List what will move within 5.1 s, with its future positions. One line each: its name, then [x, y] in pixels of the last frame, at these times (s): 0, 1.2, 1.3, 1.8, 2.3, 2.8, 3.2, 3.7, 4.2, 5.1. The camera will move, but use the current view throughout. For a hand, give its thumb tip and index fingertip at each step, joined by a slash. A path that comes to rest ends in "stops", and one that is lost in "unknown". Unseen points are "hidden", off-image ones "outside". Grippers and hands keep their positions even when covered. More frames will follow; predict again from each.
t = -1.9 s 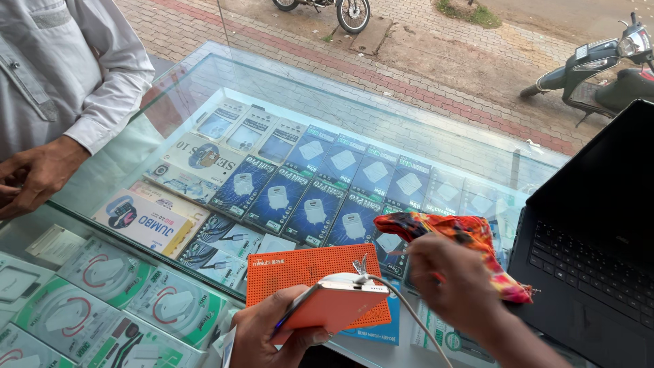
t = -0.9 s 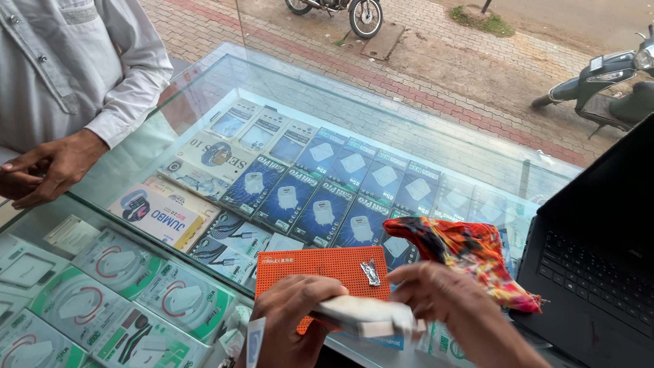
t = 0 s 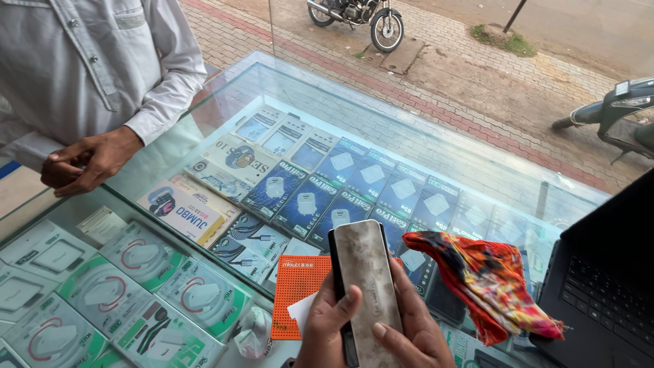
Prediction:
orange smartphone: [345, 291] [362, 261] [363, 262] [363, 264] [364, 258] [362, 234] stops
flat white UV lamp with cable: [368, 293] [374, 266] [374, 266] [378, 264] [376, 256] [375, 235] [377, 237] [376, 229] [375, 224] [377, 231]
left hand: [351, 285]/[362, 258] [339, 239]/[337, 210] [342, 242]/[337, 211] [346, 244]/[338, 213] [347, 238]/[338, 207] [345, 214]/[342, 189] [343, 211]/[343, 187] [346, 214]/[342, 188] [346, 214]/[342, 189] [349, 219]/[343, 187]
right hand: [381, 325]/[391, 265] [388, 294]/[382, 251] [390, 294]/[382, 250] [395, 288]/[382, 248] [392, 279]/[381, 238] [392, 258]/[380, 220] [392, 259]/[381, 222] [392, 251]/[381, 215] [389, 245]/[378, 210] [392, 252]/[381, 215]

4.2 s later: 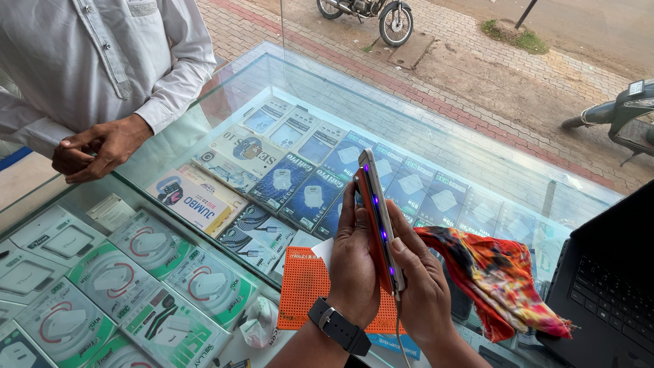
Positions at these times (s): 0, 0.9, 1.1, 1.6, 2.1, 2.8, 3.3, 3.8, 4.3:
flat white UV lamp with cable: [384, 221] [386, 228] [385, 228] [384, 231] [382, 235] [383, 238] [381, 242] stops
right hand: [398, 243]/[387, 207] [400, 250]/[390, 212] [400, 252]/[390, 214] [400, 254]/[389, 216] [398, 260]/[388, 219] [399, 264]/[389, 224] [398, 267]/[387, 227] [397, 269]/[386, 230] [396, 272]/[386, 232]

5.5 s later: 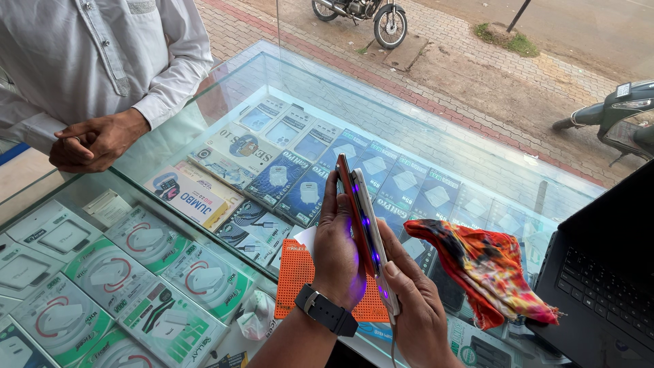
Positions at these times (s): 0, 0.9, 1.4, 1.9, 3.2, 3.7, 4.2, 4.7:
orange smartphone: [356, 217] [354, 215] [352, 213] [351, 211] [354, 215] [359, 219] [363, 222] [367, 225]
left hand: [339, 194]/[337, 170] [338, 193]/[335, 168] [337, 191]/[333, 166] [335, 188]/[331, 164] [339, 193]/[335, 169] [344, 196]/[339, 173] [347, 202]/[343, 176] [350, 204]/[346, 178]

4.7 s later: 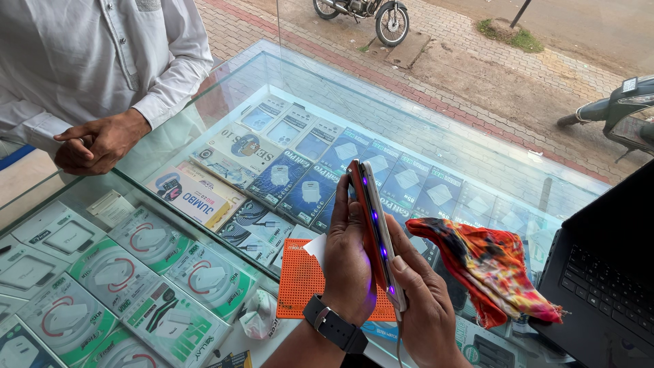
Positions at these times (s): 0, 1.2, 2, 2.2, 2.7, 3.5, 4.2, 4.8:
orange smartphone: [368, 225] [375, 236] [376, 239] [376, 239] [377, 239] [333, 242] [338, 242] [370, 246]
flat white UV lamp with cable: [384, 237] [388, 234] [389, 232] [389, 232] [389, 231] [355, 243] [371, 249] [359, 246]
left hand: [350, 204]/[346, 177] [359, 213]/[352, 183] [360, 214]/[356, 186] [361, 213]/[357, 185] [363, 216]/[358, 186] [346, 230]/[359, 218] [358, 235]/[349, 211] [346, 235]/[347, 206]
right hand: [400, 262]/[388, 223] [404, 259]/[393, 221] [406, 257]/[395, 217] [406, 257]/[394, 217] [406, 257]/[394, 216] [358, 273]/[356, 232] [367, 287]/[369, 251] [374, 284]/[374, 238]

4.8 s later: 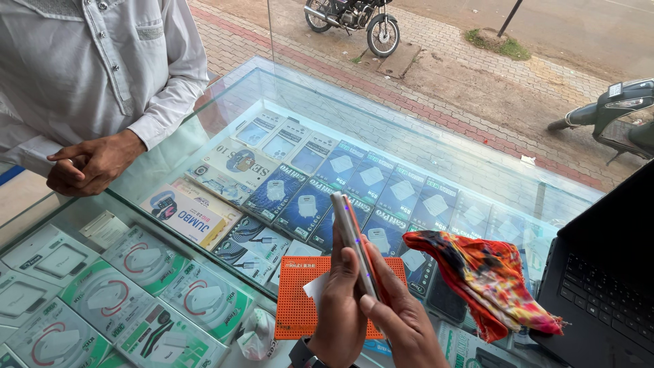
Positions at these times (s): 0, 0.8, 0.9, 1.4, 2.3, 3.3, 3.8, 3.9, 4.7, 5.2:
left hand: [340, 248]/[341, 217] [331, 244]/[372, 234] [334, 243]/[373, 234] [341, 244]/[374, 235] [327, 242]/[369, 240] [323, 242]/[366, 241] [324, 245]/[367, 242] stops
right hand: [370, 296]/[368, 249] [379, 273]/[368, 241] [382, 270]/[370, 239] [389, 269]/[375, 240] [381, 279]/[367, 248] stops

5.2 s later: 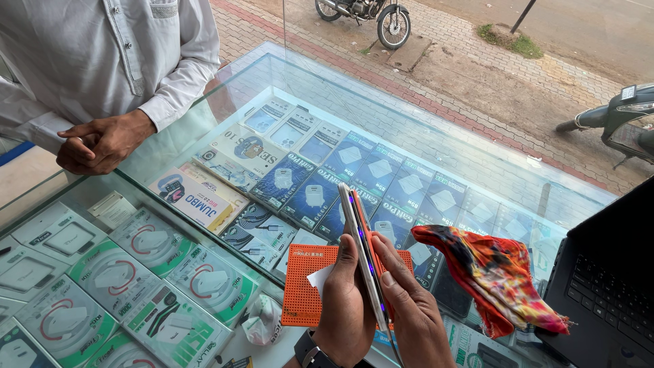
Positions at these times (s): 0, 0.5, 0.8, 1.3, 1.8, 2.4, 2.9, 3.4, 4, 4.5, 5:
flat white UV lamp with cable: [363, 258] [363, 259] [364, 259] [364, 260] [365, 261] [366, 264] [367, 265] [368, 266] [370, 268] stops
left hand: [337, 240]/[377, 236] [338, 242]/[377, 238] [338, 243]/[375, 238] [339, 242]/[378, 238] [339, 245]/[374, 237] [341, 245]/[378, 238] [343, 245]/[376, 236] [343, 247]/[378, 236] [345, 247]/[379, 234] stops

